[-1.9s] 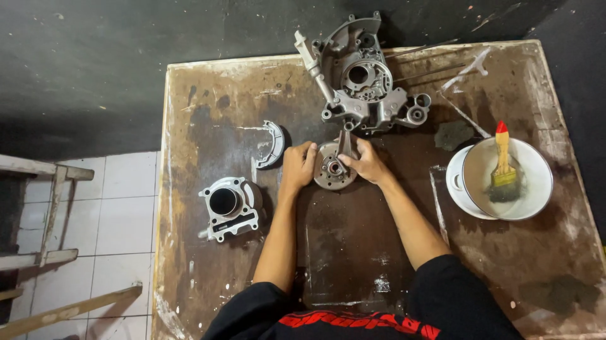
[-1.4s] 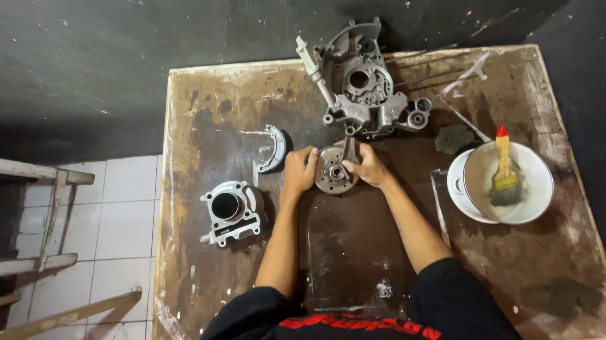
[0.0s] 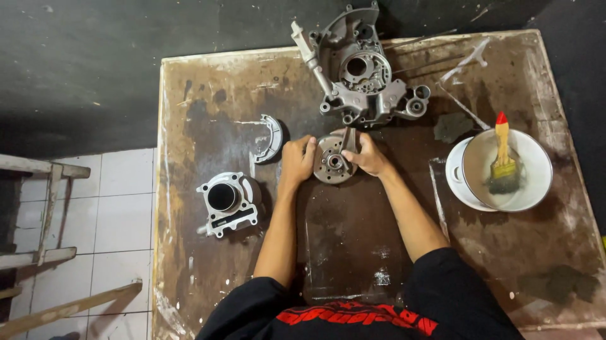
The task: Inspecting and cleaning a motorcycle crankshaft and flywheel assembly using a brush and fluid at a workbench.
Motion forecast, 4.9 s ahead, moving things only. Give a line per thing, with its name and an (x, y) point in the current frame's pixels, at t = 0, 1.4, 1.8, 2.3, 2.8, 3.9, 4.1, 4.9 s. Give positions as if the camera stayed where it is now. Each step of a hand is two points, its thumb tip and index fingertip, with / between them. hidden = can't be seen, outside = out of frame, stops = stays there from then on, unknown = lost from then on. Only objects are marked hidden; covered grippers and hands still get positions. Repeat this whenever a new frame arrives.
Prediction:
left hand: (314, 139)/(312, 145) (315, 138)/(313, 146) (315, 138)/(313, 147) (315, 137)/(313, 146) (313, 136)/(312, 145) (307, 130)/(308, 144) stops

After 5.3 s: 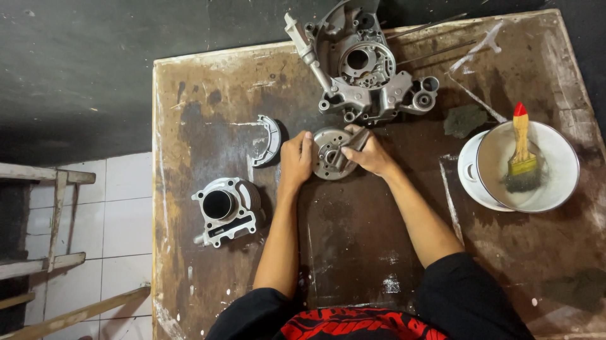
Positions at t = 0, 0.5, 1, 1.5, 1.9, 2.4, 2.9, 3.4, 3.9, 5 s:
left hand: (308, 132)/(310, 148) (309, 133)/(311, 146) (309, 133)/(312, 146) (310, 133)/(312, 146) (333, 150)/(319, 142) (313, 137)/(314, 142) (307, 139)/(314, 146) (303, 136)/(313, 149) (308, 134)/(313, 150) (315, 135)/(316, 145)

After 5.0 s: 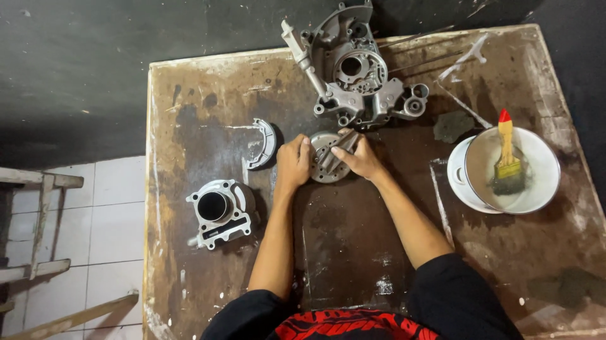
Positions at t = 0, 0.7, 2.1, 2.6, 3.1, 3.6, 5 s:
right hand: (336, 153)/(333, 141) (336, 158)/(335, 139) (328, 150)/(330, 146) (334, 141)/(330, 142) (336, 136)/(333, 132) (327, 172)/(328, 137) (333, 173)/(328, 139)

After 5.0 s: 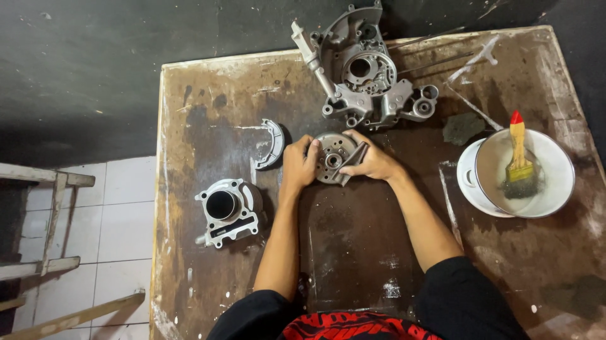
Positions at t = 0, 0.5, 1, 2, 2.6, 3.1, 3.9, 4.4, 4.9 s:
right hand: (341, 173)/(337, 139) (342, 173)/(337, 140) (339, 175)/(336, 140) (344, 158)/(345, 132) (340, 170)/(338, 135) (343, 171)/(342, 134) (339, 161)/(338, 137) (332, 176)/(333, 142) (326, 168)/(339, 131)

